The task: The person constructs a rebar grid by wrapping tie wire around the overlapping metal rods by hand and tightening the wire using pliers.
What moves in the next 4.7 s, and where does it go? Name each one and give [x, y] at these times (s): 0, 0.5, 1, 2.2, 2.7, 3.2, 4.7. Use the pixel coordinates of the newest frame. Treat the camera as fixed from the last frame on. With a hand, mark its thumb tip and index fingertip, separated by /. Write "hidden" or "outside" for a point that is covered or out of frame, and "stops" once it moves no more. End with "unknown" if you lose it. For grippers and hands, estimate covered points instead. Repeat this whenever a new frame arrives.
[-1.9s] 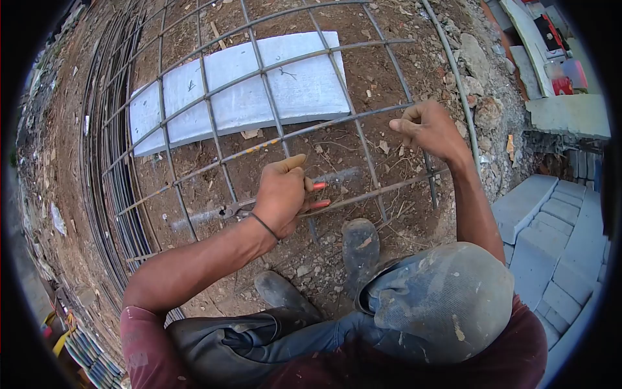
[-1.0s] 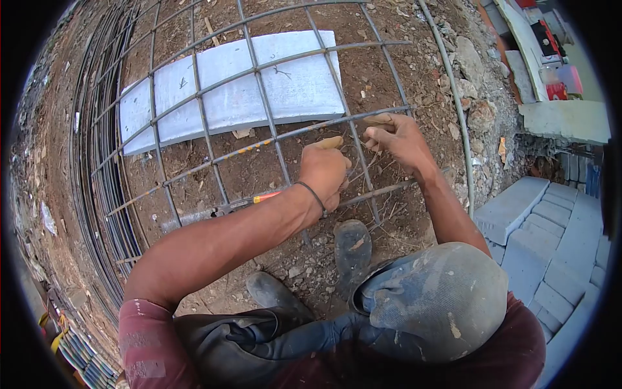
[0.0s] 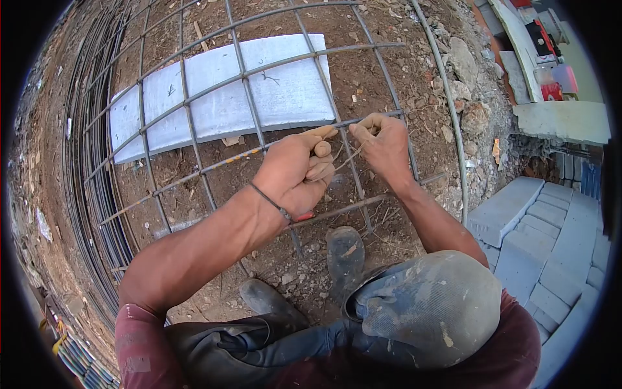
thin tie wire: [344, 159] [352, 157] [347, 158] [338, 162] [337, 165] [334, 159] [325, 157]
left hand: [321, 137]/[334, 128] [339, 159]/[347, 143] [338, 158]/[346, 142] [323, 156]/[326, 143] [331, 148]/[330, 127] [324, 147]/[332, 135] [309, 139]/[322, 145]
right hand: [358, 125]/[361, 129] [344, 113]/[342, 113] [316, 117]/[314, 113] [334, 126]/[303, 108] [364, 137]/[359, 133] [344, 119]/[336, 114] [350, 119]/[350, 116]

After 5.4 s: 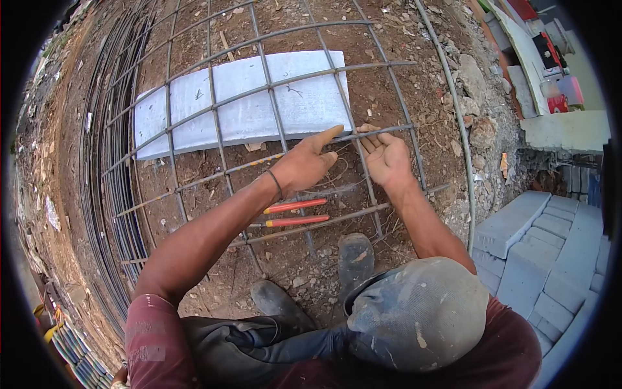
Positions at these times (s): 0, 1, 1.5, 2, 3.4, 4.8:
pliers with red and yellow handles: [270, 216] [270, 216] [270, 216] [270, 216] hidden [278, 235]
left hand: [334, 150]/[340, 126] [327, 155]/[334, 157] [320, 145]/[332, 156] [325, 160]/[337, 166] [399, 82]/[401, 83] [194, 116]/[206, 106]
right hand: [378, 128]/[368, 124] [364, 135]/[363, 130] [365, 135]/[355, 126] [367, 139]/[363, 131] [367, 167]/[352, 150] [286, 237]/[280, 226]

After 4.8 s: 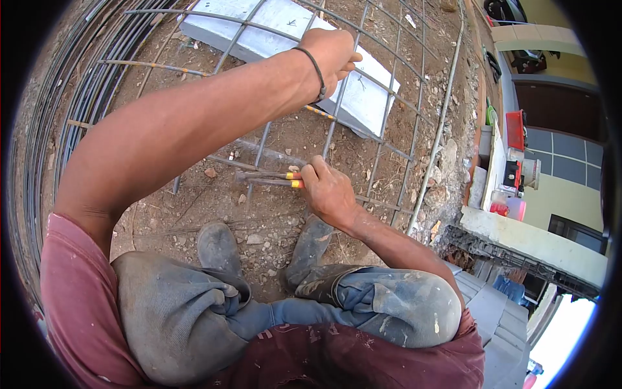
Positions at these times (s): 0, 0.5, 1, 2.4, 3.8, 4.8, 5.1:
pliers with red and yellow handles: [292, 180] [415, 197] [418, 168] [413, 160] [420, 161] [418, 136] [418, 160]
thin tie wire: hidden [382, 146] [380, 143] [376, 142] hidden [367, 138] [366, 136]
left hand: [348, 43]/[350, 44] [363, 132]/[369, 116] [390, 222]/[394, 189] [397, 224]/[394, 194] [362, 131]/[371, 116] [346, 109]/[359, 84] [346, 107]/[357, 83]
right hand: [304, 185]/[307, 171] [411, 209]/[411, 213] [419, 174]/[430, 180] [417, 168]/[425, 167] [423, 174]/[426, 161] [422, 137]/[432, 130] [413, 154]/[428, 168]

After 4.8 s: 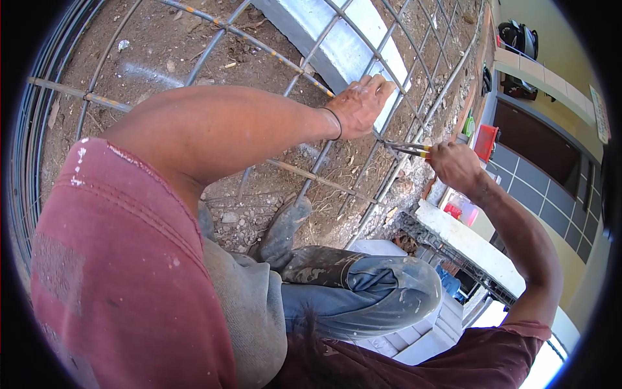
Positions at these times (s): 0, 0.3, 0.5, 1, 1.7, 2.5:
pliers with red and yellow handles: [424, 152] [419, 175] [423, 161] [414, 177] [414, 170] [416, 165]
left hand: [367, 105]/[389, 85] [368, 103]/[389, 83] [369, 101]/[387, 82] [400, 122]/[408, 98] [377, 111]/[379, 100] [441, 136]/[432, 136]
right hand: [429, 156]/[438, 151] [417, 170]/[424, 184] [427, 174]/[434, 159] [418, 172]/[420, 192] [425, 186]/[417, 165] [422, 169]/[433, 179]

